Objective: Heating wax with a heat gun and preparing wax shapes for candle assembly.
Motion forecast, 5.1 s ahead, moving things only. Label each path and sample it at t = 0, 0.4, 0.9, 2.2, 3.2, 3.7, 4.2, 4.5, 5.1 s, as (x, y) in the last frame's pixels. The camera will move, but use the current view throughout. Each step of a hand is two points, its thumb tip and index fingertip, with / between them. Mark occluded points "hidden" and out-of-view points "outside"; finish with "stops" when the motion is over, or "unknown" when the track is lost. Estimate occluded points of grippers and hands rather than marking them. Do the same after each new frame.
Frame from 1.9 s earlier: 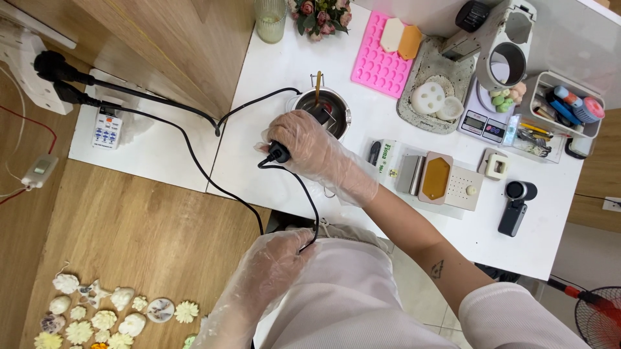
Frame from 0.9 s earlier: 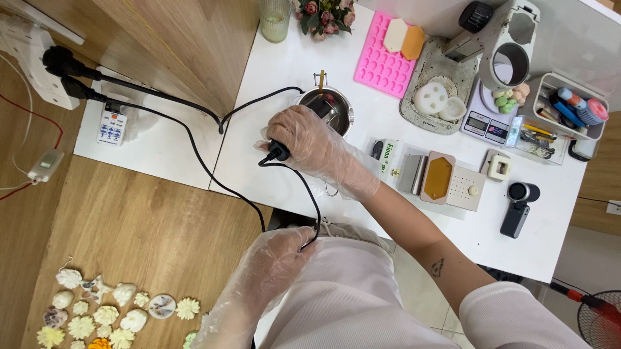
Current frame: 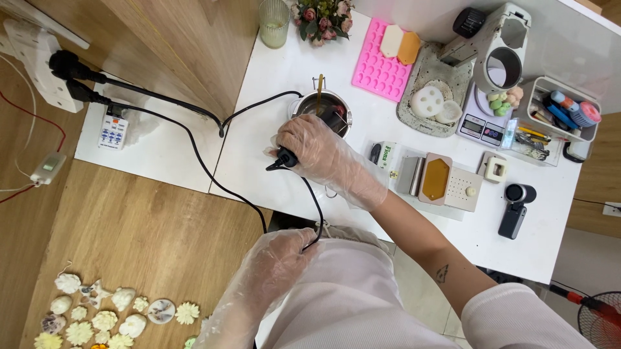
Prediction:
black heat gun with red nozzle: (312, 134) (309, 135) (302, 140) (324, 129) (367, 105) (356, 105) (349, 94) (342, 87) (306, 73)
left hand: (318, 246)/(312, 238) (318, 249)/(310, 238) (317, 261)/(310, 252) (318, 257)/(312, 246) (325, 243)/(319, 236) (325, 239)/(320, 237) (325, 238)/(319, 234) (326, 240)/(321, 238) (319, 249)/(311, 245)
right hand: (270, 153)/(279, 143) (267, 154)/(275, 144) (259, 158)/(270, 150) (304, 138)/(313, 130) (403, 95)/(406, 92) (393, 91)/(395, 89) (376, 75)/(381, 72) (362, 59)/(367, 59) (296, 25)/(301, 23)

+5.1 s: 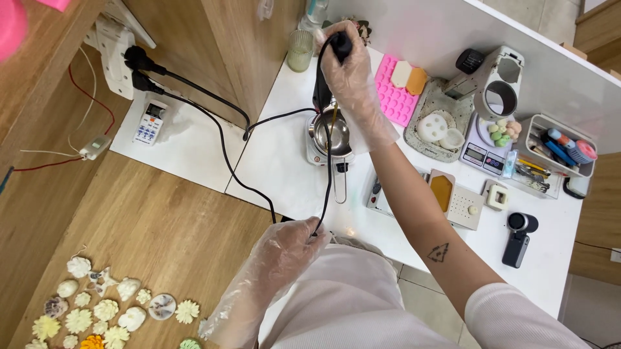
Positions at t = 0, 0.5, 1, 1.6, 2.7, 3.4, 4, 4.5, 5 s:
black heat gun with red nozzle: (325, 80) (320, 95) (318, 113) (358, 111) (219, 212) (174, 189) (199, 189) stops
left hand: (326, 236)/(318, 234) (312, 246)/(301, 249) (314, 254)/(305, 253) (336, 253)/(324, 243) (233, 211)/(244, 206) (195, 190)/(187, 197) unknown
right hand: (321, 39)/(324, 40) (304, 57)/(313, 59) (300, 73)/(311, 75) (357, 76)/(360, 79) (263, 246)/(244, 251) (317, 216)/(317, 207) (315, 219)/(315, 208) (333, 245)/(338, 238) (373, 264)/(380, 251)

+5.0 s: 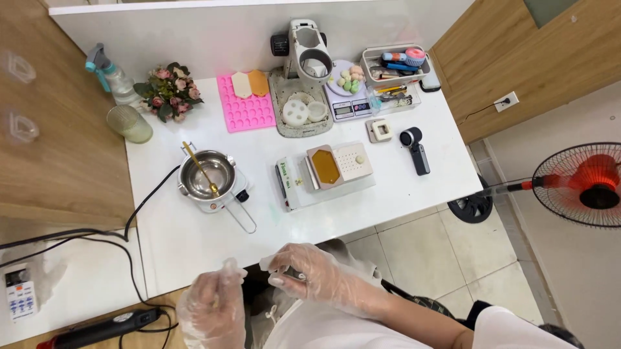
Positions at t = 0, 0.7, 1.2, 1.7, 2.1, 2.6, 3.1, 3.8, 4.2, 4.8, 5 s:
left hand: (235, 266)/(236, 273) (230, 204)/(228, 173) unknown
right hand: (274, 281)/(273, 265) (311, 250)/(310, 236) (315, 249)/(315, 245) (309, 239)/(310, 234) (354, 161)/(357, 167) (424, 126)/(424, 138) (397, 149)/(402, 152) (375, 124)/(389, 105) (341, 89)/(355, 74) (341, 87)/(356, 74) (341, 84)/(357, 72)

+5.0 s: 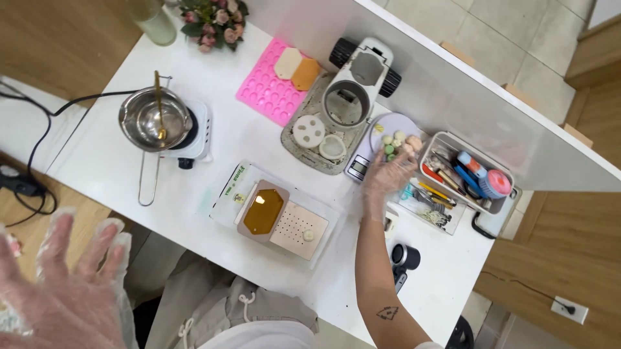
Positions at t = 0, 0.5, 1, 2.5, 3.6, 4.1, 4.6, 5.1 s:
bunch of green wax pieces: (390, 152) (396, 151) (429, 193) (186, 123) (191, 123) (183, 121) stops
left hand: outside outside/(4, 246) outside/(40, 194) outside outside outside outside outside/(48, 125)
right hand: (381, 147)/(406, 149) (386, 150)/(409, 150) (416, 194)/(422, 191) (143, 120)/(144, 110) (147, 116)/(141, 98) (157, 125)/(163, 114) (211, 155)/(224, 149) (351, 210)/(362, 203)

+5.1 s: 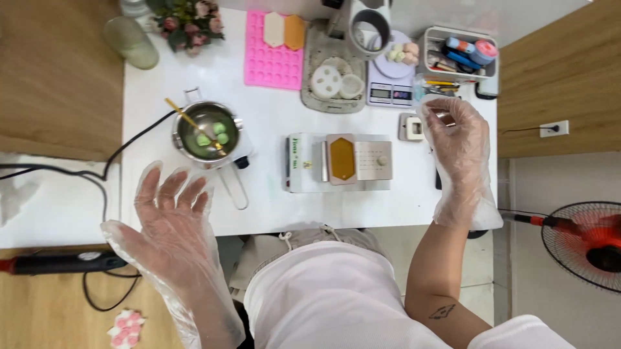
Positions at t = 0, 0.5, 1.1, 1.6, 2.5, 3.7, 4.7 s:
small square white and gray mold: (412, 128) (412, 128) (400, 127) (400, 126) (398, 124) (390, 104) (355, 67)
left hand: (102, 229)/(155, 169) (298, 184)/(298, 146) (353, 156)/(324, 135) (332, 171)/(318, 149) (333, 159)/(323, 139) (191, 234)/(215, 198) (149, 163)/(162, 149)
right hand: (425, 113)/(430, 103) (475, 137)/(478, 126) (416, 135)/(412, 112) (409, 137)/(415, 111) (402, 142)/(404, 105) (387, 110)/(383, 107) (360, 65)/(359, 60)

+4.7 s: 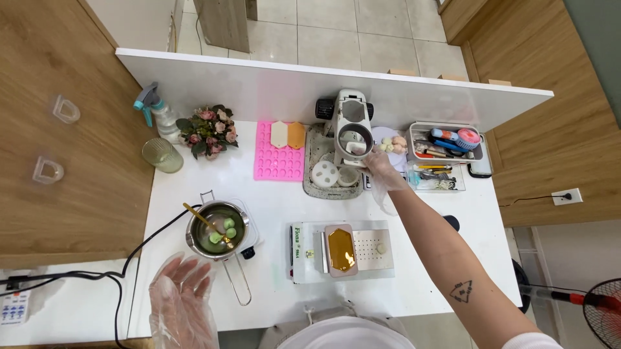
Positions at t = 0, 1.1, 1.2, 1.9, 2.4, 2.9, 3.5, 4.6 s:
small square white and gray mold: (355, 152) (320, 138) (320, 136) (320, 139) (315, 136) (316, 139) (312, 137) (312, 154)
left hand: (163, 281)/(177, 260) (164, 219)/(167, 216) (161, 216)/(166, 214) (167, 202)/(171, 203) (157, 205)/(158, 205) (164, 201)/(165, 202) (166, 201)/(169, 200) (139, 286)/(155, 288)
right hand: (359, 153)/(358, 147) (327, 144)/(333, 133) (324, 143)/(330, 131) (352, 125)/(343, 122) (344, 122)/(336, 116) (337, 133)/(331, 127) (327, 137)/(328, 120) (333, 153)/(335, 153)

